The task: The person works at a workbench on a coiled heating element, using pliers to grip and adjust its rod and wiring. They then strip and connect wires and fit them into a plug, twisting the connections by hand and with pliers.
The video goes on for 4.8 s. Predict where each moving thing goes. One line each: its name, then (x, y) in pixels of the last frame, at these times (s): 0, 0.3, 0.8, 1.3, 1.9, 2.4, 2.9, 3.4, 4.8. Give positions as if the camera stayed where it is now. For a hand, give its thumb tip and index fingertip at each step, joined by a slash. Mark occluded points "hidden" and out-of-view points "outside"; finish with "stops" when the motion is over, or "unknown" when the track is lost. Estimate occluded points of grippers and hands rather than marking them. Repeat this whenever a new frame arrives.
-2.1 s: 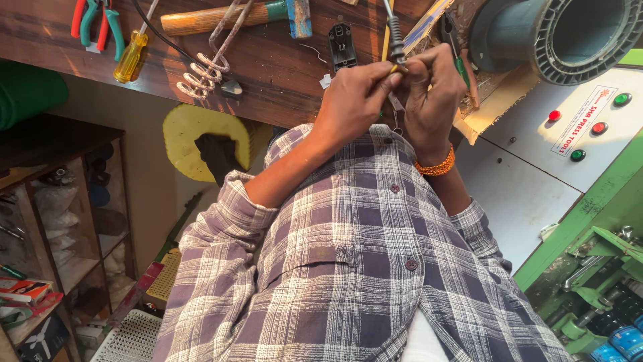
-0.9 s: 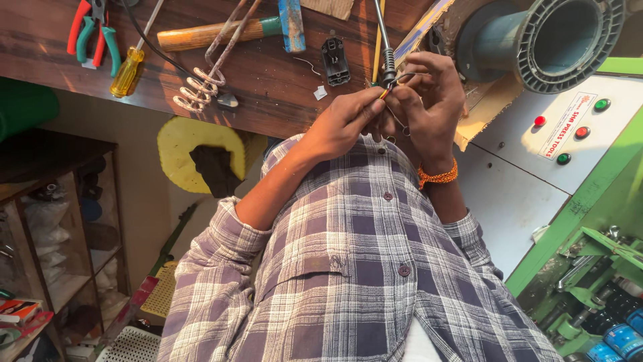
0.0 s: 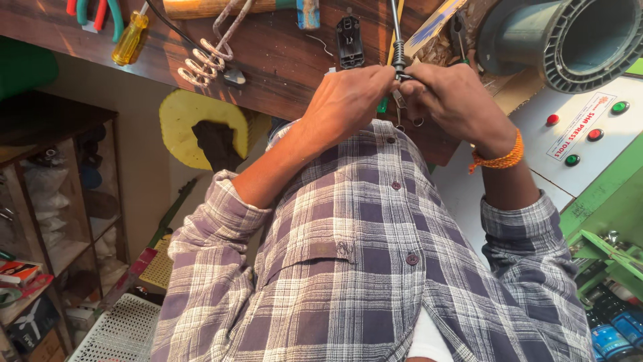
grey power cord with ribbed sleeve: (399, 54) (397, 109) (390, 35) (397, 26) outside (382, 2) outside outside (384, 37)
left hand: (392, 88)/(382, 86) (362, 133)/(369, 120) (364, 56)/(356, 81) (379, 64)/(384, 28) (359, 29)/(374, 19) (379, 43)/(415, 7) (350, 39)/(351, 33) (372, 17)/(376, 8) (360, 60)/(367, 53)
right hand: (405, 86)/(407, 87) (404, 128)/(410, 146) (408, 71)/(415, 44) (394, 43)/(398, 37) (377, 42)/(386, 10) (402, 33)/(388, 29) (373, 15)/(363, 4) (390, 16)/(407, 5) (450, 70)/(486, 25)

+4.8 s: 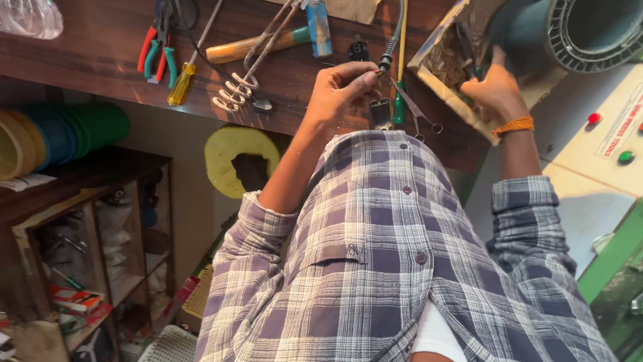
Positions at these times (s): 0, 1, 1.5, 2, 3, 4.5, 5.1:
grey power cord with ribbed sleeve: (389, 52) (379, 36) (405, 32) (436, 9) (431, 55) (390, 87) (357, 141)
large pliers with worn brown handles: (471, 60) (500, 53) (540, 165) (484, 132) (427, 135) (423, 157) (457, 198)
left hand: (369, 74)/(376, 69) (359, 62)/(364, 64) (389, 57)/(388, 62) (417, 39)/(419, 43) (418, 86)/(423, 80) (368, 117)/(374, 107) (309, 154)/(306, 154)
right hand: (463, 79)/(493, 34) (501, 98)/(523, 31) (573, 171)/(580, 144) (478, 185)/(475, 122) (435, 191)/(434, 127) (426, 176)/(427, 178) (496, 228)/(461, 170)

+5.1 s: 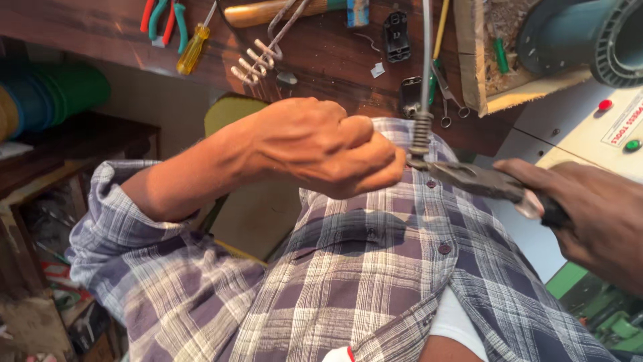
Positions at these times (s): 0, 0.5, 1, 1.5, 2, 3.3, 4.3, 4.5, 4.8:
grey power cord with ribbed sleeve: (422, 131) outside outside (422, 17) (401, 18) (455, 8) (438, 37) (367, 39) (236, 36)
large pliers with worn brown handles: (502, 188) (578, 89) (507, 109) (532, 32) (502, 41) (504, 89) (472, 97) (469, 121) (485, 107)
left hand: (366, 142)/(363, 142) outside outside (511, 13)/(510, 3) (486, 19)/(491, 3) (450, 37)/(454, 21) (450, 67)/(440, 46) (437, 85)/(421, 72) (349, 82)/(353, 71)
right hand: (535, 218)/(505, 159) (572, 120)/(548, 87) (507, 125)/(481, 111) (510, 74)/(550, 17) (484, 80)/(530, 13) (496, 129)/(495, 88) (469, 132)/(462, 99) (481, 152)/(459, 115) (518, 135)/(524, 99)

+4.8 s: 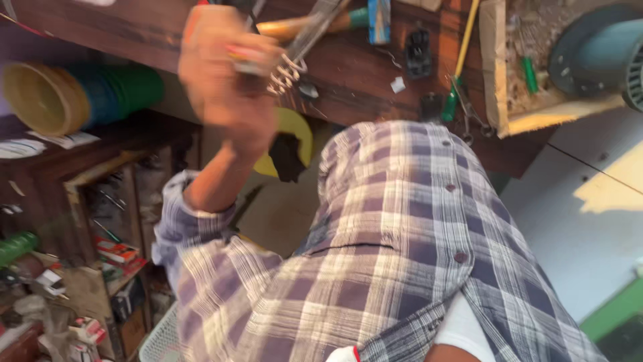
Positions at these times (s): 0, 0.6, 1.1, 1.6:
grey power cord with ribbed sleeve: (251, 55) (424, 51) (415, 34) (405, 36)
large pliers with worn brown handles: (501, 127) (538, 97) (560, 77) (548, 55)
left hand: (351, 99)/(358, 88) (426, 64)/(426, 50) (424, 50)/(426, 18) (411, 45)/outside
right hand: (534, 158)/(543, 121) (521, 132)/(525, 85) (528, 90)/(560, 52) (523, 57)/(549, 31)

